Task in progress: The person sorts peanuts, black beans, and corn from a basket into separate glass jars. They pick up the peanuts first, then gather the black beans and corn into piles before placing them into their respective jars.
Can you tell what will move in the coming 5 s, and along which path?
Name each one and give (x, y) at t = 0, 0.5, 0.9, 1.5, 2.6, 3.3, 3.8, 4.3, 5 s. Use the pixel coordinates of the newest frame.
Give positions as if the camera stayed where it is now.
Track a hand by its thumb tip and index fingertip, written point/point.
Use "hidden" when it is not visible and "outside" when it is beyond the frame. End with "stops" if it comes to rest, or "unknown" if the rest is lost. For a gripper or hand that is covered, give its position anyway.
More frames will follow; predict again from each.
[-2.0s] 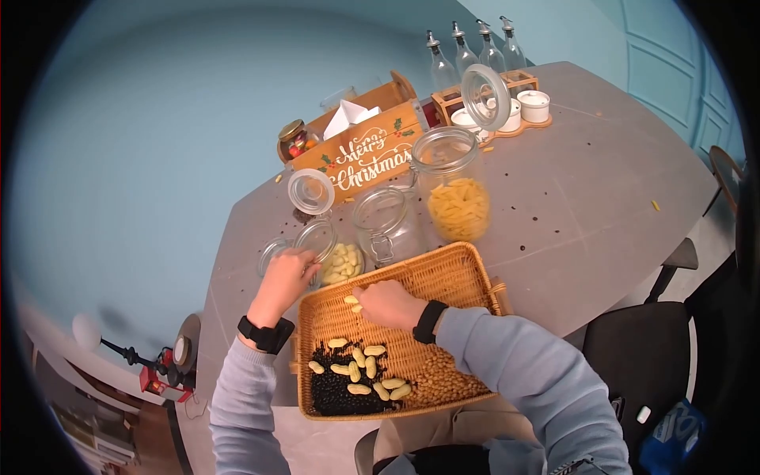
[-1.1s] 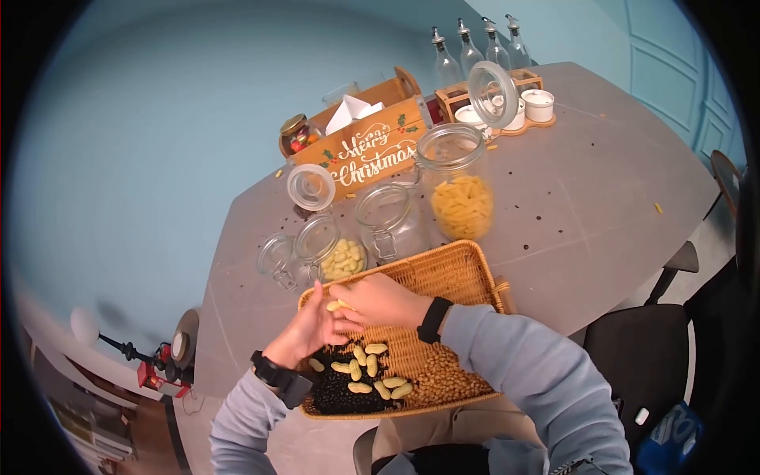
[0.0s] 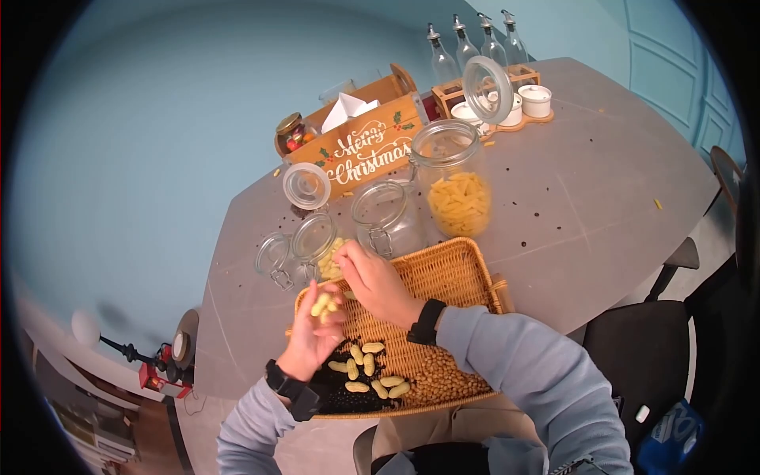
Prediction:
handful of peanuts: (323, 306) (292, 218) hidden hidden hidden hidden hidden hidden hidden
handful of peanuts: (337, 366) (337, 366) (337, 366) (337, 366) (335, 362) (342, 367) (351, 369) (299, 288) hidden
left hand: (308, 280)/(329, 286) (307, 212)/(303, 214) (315, 251)/(314, 243) (325, 342)/(332, 332) (341, 367)/(333, 354) (342, 371)/(335, 363) (347, 376)/(342, 368) (301, 301)/(290, 291) (315, 229)/(309, 226)
right hand: (343, 267)/(343, 265) (363, 318)/(358, 310) (364, 317)/(360, 308) (353, 320)/(351, 312) (345, 326)/(354, 318) (364, 357)/(355, 351) (379, 369)/(367, 365) (376, 374)/(362, 372) (377, 374)/(359, 364)

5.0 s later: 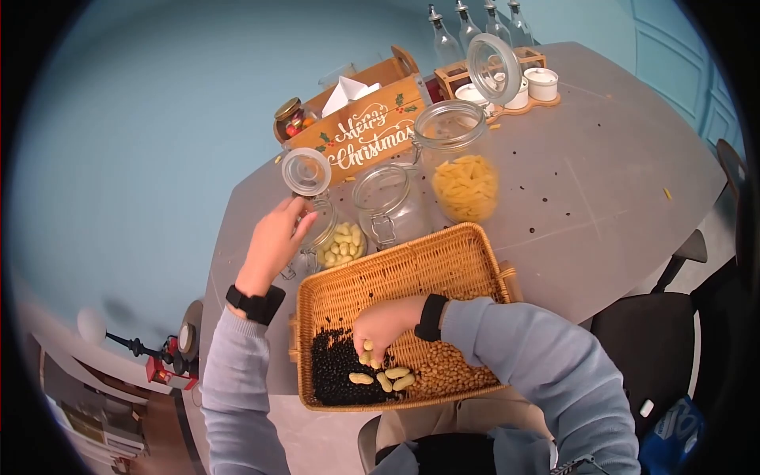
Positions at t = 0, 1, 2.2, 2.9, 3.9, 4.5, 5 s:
handful of peanuts: (368, 353) (351, 316) hidden hidden hidden hidden hidden
handful of peanuts: (394, 379) (394, 379) (394, 379) (394, 378) (411, 387) (320, 262) hidden
left hand: (315, 216)/(308, 213) (333, 297)/(365, 303) (321, 226)/(314, 218) (375, 374)/(381, 361) (405, 386)/(404, 372) (331, 271)/(321, 262) (313, 210)/(303, 205)
right hand: (381, 365)/(363, 355) (354, 323)/(346, 315) (353, 309)/(357, 308) (365, 307)/(366, 303) stops

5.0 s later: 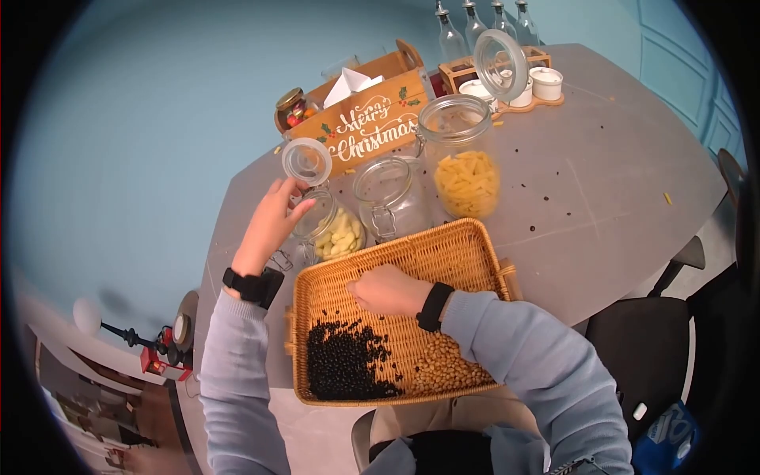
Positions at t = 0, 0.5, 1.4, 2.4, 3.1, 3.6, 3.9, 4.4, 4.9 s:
pile of black beans: (344, 363) (344, 363) (348, 376) (352, 343) (348, 344) (336, 353) stops
pile of corn kernels: (446, 365) (446, 365) (446, 365) (446, 365) (446, 365) (446, 365) (446, 365) (429, 360) (443, 350)
left hand: (313, 201)/(303, 195) (329, 316)/(330, 306) (364, 364)/(360, 358) (391, 397)/(389, 394) (372, 392)/(368, 386) (346, 394)/(348, 381) (362, 385)/(356, 363) (356, 366)/(349, 346) (355, 364)/(348, 347)
right hand: (365, 301)/(361, 294) (372, 288)/(366, 280) (374, 291)/(364, 281) (364, 291)/(361, 284) (368, 291)/(362, 281) (365, 294)/(368, 288) (398, 357)/(395, 347) (426, 367)/(409, 357) (420, 365)/(410, 355)

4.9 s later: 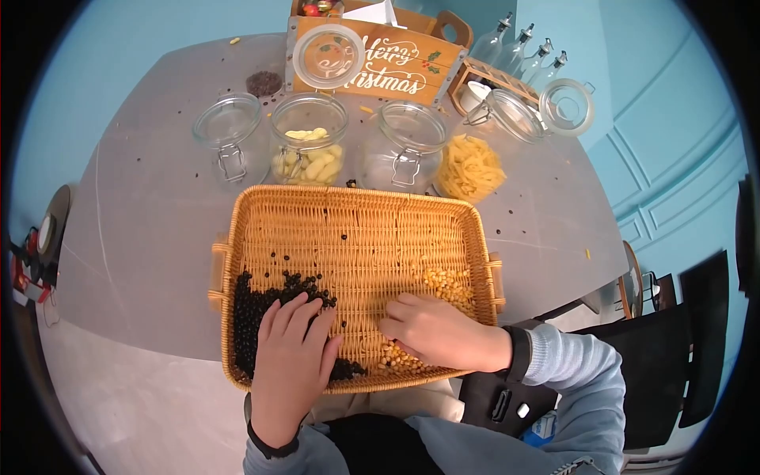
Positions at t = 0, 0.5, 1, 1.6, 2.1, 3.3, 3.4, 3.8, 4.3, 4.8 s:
pile of black beans: (283, 318) (281, 314) (317, 350) stops
pile of corn kernels: (427, 327) (420, 336) (434, 316) (434, 313) (438, 314) (445, 309) (445, 307) (443, 312) (440, 312) (437, 311)
left hand: (334, 339)/(328, 314) (331, 340)/(328, 315) (302, 338)/(305, 317) (319, 301)/(305, 274) (408, 230)/(414, 215) (388, 236)/(389, 229) stops
right hand: (402, 342)/(394, 330) (375, 328)/(372, 314) (393, 364)/(386, 354) (397, 364)/(391, 353) (395, 361)/(387, 353) (401, 375)/(385, 365) (407, 371)/(394, 361) (402, 376)/(389, 368) (416, 377)/(404, 370) (429, 364)/(426, 356)

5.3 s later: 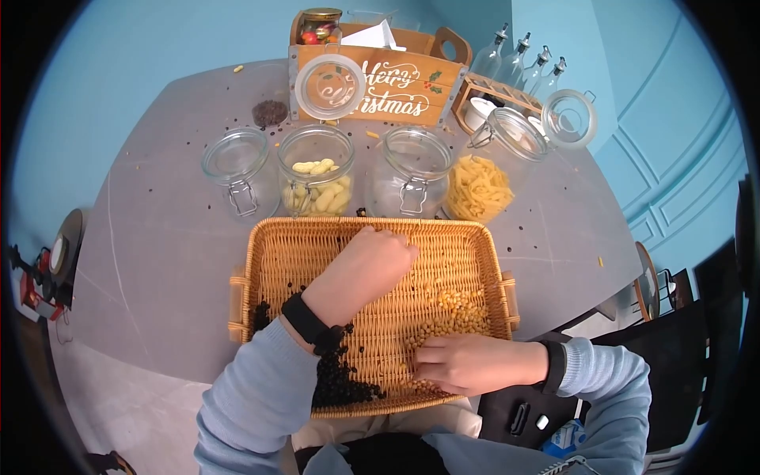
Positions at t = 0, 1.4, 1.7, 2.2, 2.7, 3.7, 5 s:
pile of corn kernels: (451, 332) (447, 350) (446, 348) (445, 345) (445, 346) (453, 351) (453, 351)
handful of corn kernels: hidden hidden hidden (453, 369) (449, 368) (438, 267) (405, 147)
right hand: (440, 387)/(417, 374) (459, 364)/(443, 332) (452, 378)/(441, 342) (449, 379)/(456, 368) (445, 371)/(457, 369) (426, 261)/(443, 288) (396, 131)/(406, 144)

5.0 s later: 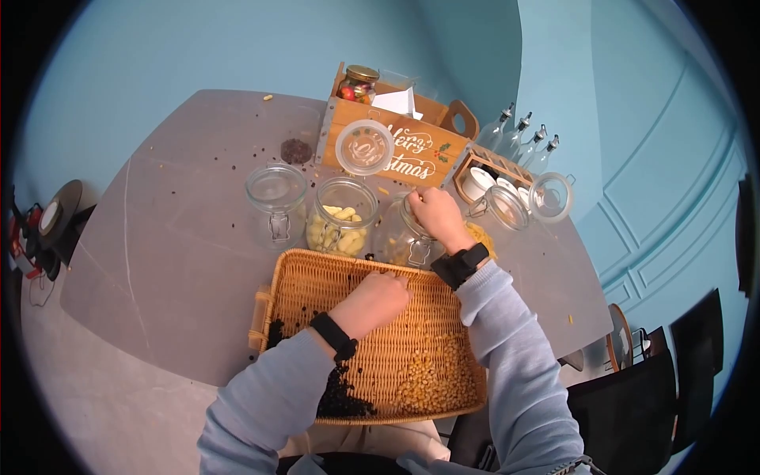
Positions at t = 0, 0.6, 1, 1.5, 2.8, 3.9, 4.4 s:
handful of corn kernels: (414, 208) (400, 246) stops
right hand: (411, 195)/(416, 206) (421, 185)/(415, 202) (426, 315)/(423, 310) (440, 344)/(442, 313) (425, 396)/(417, 361) (424, 352)/(428, 346) (423, 348)/(429, 344)

